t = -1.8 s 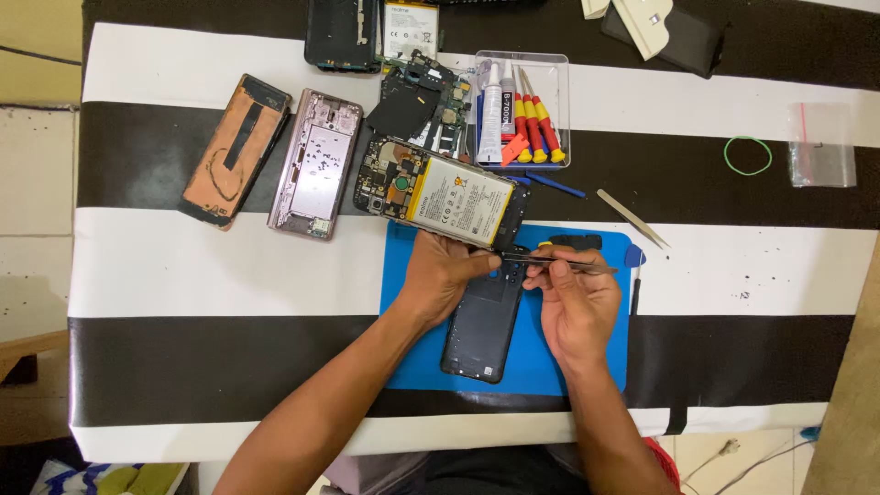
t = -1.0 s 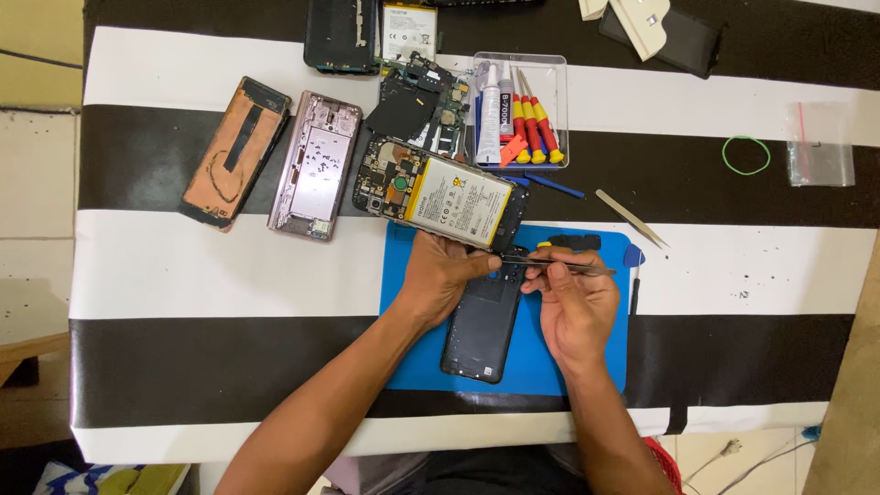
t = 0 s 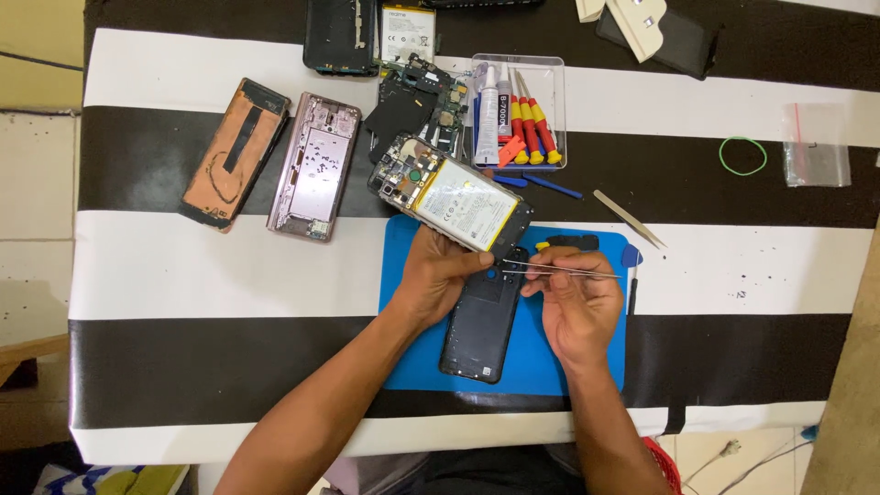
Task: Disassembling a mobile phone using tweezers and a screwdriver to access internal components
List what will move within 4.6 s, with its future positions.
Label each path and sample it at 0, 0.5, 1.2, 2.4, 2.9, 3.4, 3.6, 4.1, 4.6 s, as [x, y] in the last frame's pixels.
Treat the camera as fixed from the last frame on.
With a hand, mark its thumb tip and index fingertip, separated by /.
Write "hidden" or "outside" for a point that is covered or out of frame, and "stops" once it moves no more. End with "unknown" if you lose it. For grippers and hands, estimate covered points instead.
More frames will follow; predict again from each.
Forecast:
dark metal tweezers: [560, 271] [555, 268] [571, 270] [559, 282] [543, 309] [532, 313] [530, 312] stops
left hand: [495, 256]/[473, 181] [504, 254]/[482, 187] [501, 263]/[478, 189] [497, 265]/[480, 203] [493, 251]/[469, 184] [488, 246]/[463, 189] stops
right hand: [557, 271]/[559, 264] [550, 270]/[551, 260] [567, 272]/[578, 267] [549, 278]/[562, 279] [528, 302]/[541, 310] [514, 296]/[518, 310] [513, 293]/[518, 305] stops

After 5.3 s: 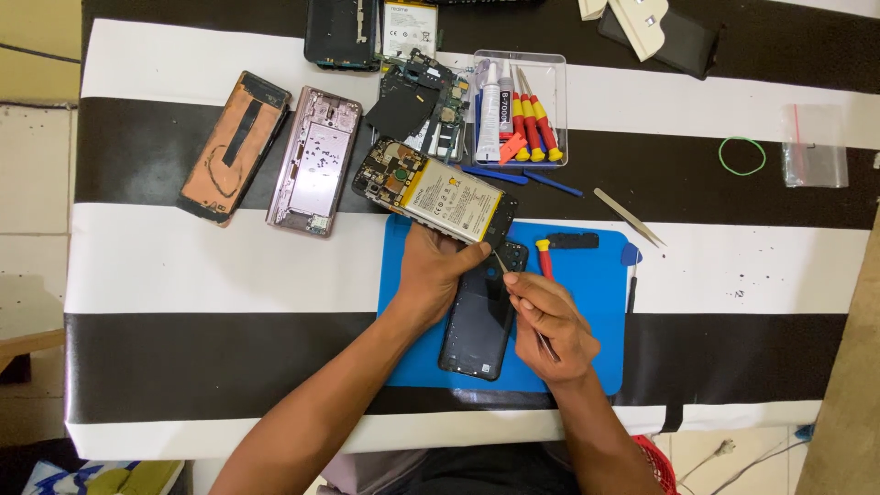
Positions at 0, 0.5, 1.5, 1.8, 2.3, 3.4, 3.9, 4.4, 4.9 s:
opened phone with exposed battery: [435, 191] [436, 191] [442, 193] [443, 192] [441, 192] [426, 183] [426, 182] [428, 183] [420, 178]
dark metal tweezers: [527, 305] [542, 304] [553, 284] [553, 284] [554, 277] [527, 282] [539, 282] [537, 292] [535, 296]
left hand: [491, 243]/[462, 190] [493, 244]/[463, 188] [495, 250]/[465, 194] [496, 248]/[467, 192] [497, 250]/[469, 195] [484, 237]/[451, 176] [482, 236]/[449, 178] [482, 234]/[453, 178] [475, 227]/[450, 182]
right hand: [509, 283]/[510, 291] [526, 290]/[533, 297] [541, 281]/[558, 282] [540, 280]/[555, 281] [545, 274]/[558, 275] [506, 281]/[515, 280] [521, 278]/[531, 277] [517, 288]/[531, 288] [515, 291]/[527, 293]

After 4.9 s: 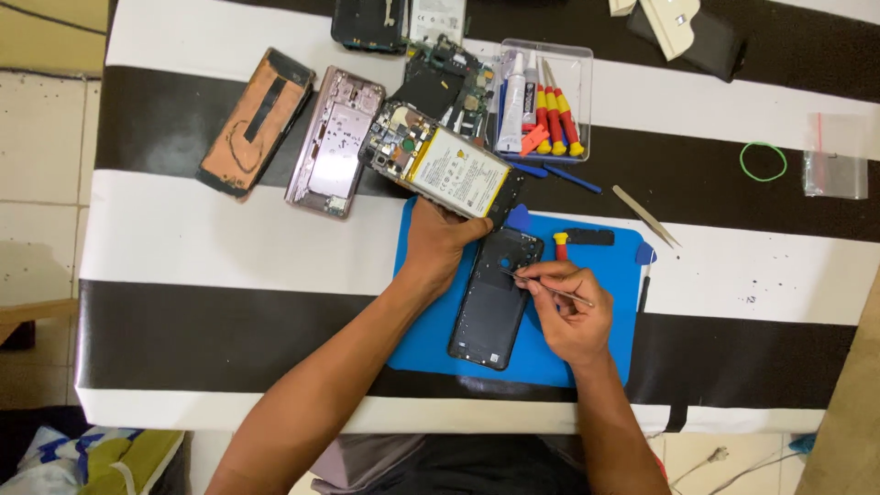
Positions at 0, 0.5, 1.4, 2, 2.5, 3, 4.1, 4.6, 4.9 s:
opened phone with exposed battery: [441, 165] [441, 167] [451, 173] [455, 176] [458, 176] stops
dark metal tweezers: [550, 289] [546, 290] [561, 298] [542, 301] [540, 300] [538, 301] [620, 270] [572, 331] [566, 351]
red and yellow screwdriver: [561, 252] [561, 252] [561, 252] [561, 252] [561, 252] [561, 252] [561, 252] [561, 252] [583, 272]
left hand: [494, 217]/[471, 171] [490, 215]/[464, 166] [500, 231]/[476, 179] [502, 235]/[479, 184] [506, 236]/[483, 188] [508, 234]/[483, 192] [506, 238]/[485, 183] [503, 237]/[489, 186] [505, 234]/[486, 180]
right hand: [530, 283]/[543, 285] [526, 281]/[539, 287] [544, 283]/[556, 293] [524, 279]/[528, 294] [523, 278]/[530, 296] [522, 278]/[526, 291] [602, 263]/[632, 262] [560, 302]/[588, 282] [553, 266]/[579, 213]

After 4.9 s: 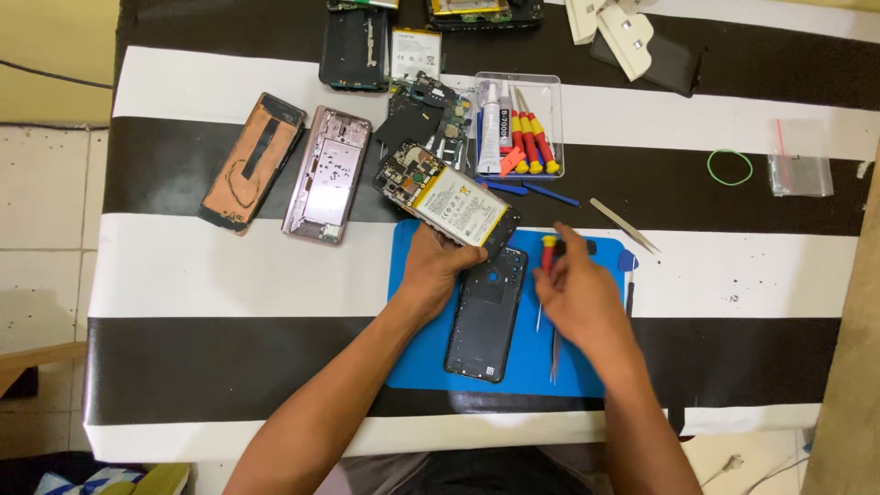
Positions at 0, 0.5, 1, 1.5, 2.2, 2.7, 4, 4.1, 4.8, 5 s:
red and yellow screwdriver: [545, 275] [562, 236] [554, 236] [553, 235] [550, 233] [549, 234] [508, 235] [507, 230] [556, 231] [548, 227]
right hand: [539, 278]/[560, 227] [579, 244]/[640, 215] [574, 242]/[634, 215] [573, 237]/[629, 212] [569, 233]/[620, 208] [567, 235]/[620, 211] [499, 254]/[522, 212] [499, 249]/[522, 204] [534, 248]/[580, 212] [529, 243]/[577, 213]

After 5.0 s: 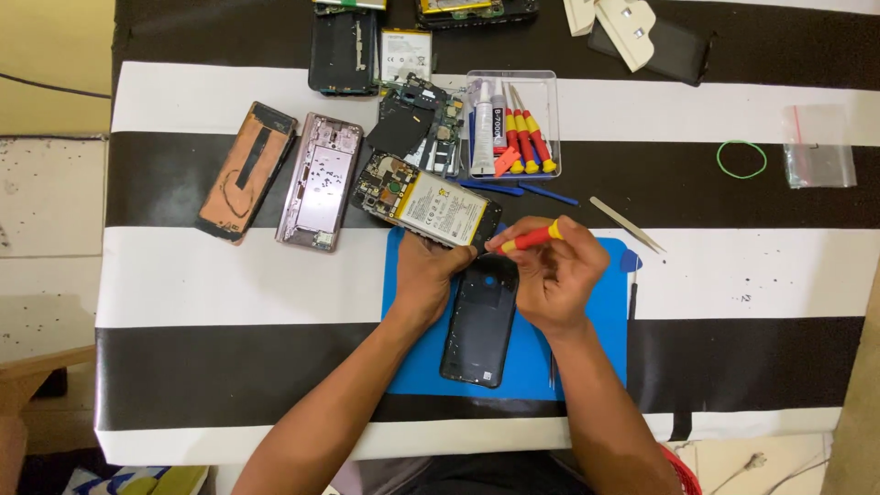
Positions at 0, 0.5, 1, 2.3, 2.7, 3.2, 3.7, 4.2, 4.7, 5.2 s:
red and yellow screwdriver: [524, 241] [520, 240] [515, 242] [517, 247] [518, 250] [522, 255] [521, 251] [502, 249] [513, 243] [511, 248]
right hand: [518, 250]/[564, 220] [513, 249]/[556, 215] [501, 252]/[549, 219] [508, 256]/[536, 225] [509, 258]/[560, 224] [500, 265]/[554, 228] [519, 262]/[553, 222] [495, 257]/[514, 228] [495, 258]/[528, 222] [501, 260]/[531, 222]

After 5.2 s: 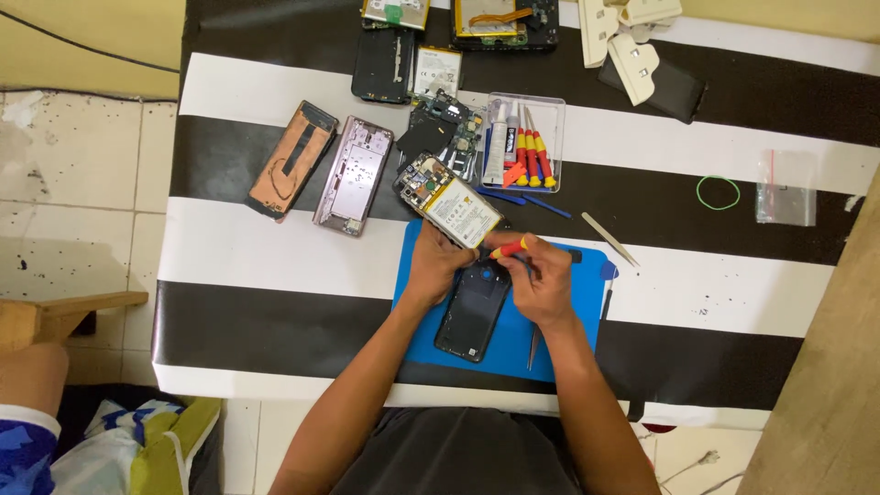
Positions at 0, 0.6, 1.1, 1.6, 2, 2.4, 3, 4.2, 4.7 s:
opened phone with exposed battery: [451, 205] [448, 206] [447, 205] [448, 204] [447, 205] [436, 206] [435, 212] stops
red and yellow screwdriver: [506, 250] [502, 250] [501, 252] [502, 251] [504, 252] [505, 251] [483, 259] [494, 258] [494, 255]
right hand: [497, 259]/[524, 232] [489, 258]/[517, 232] [492, 256]/[504, 242] [491, 252]/[506, 244] [494, 251]/[499, 248] [502, 255]/[526, 234] [476, 267]/[479, 252] [489, 259]/[510, 247] [485, 256]/[507, 241]

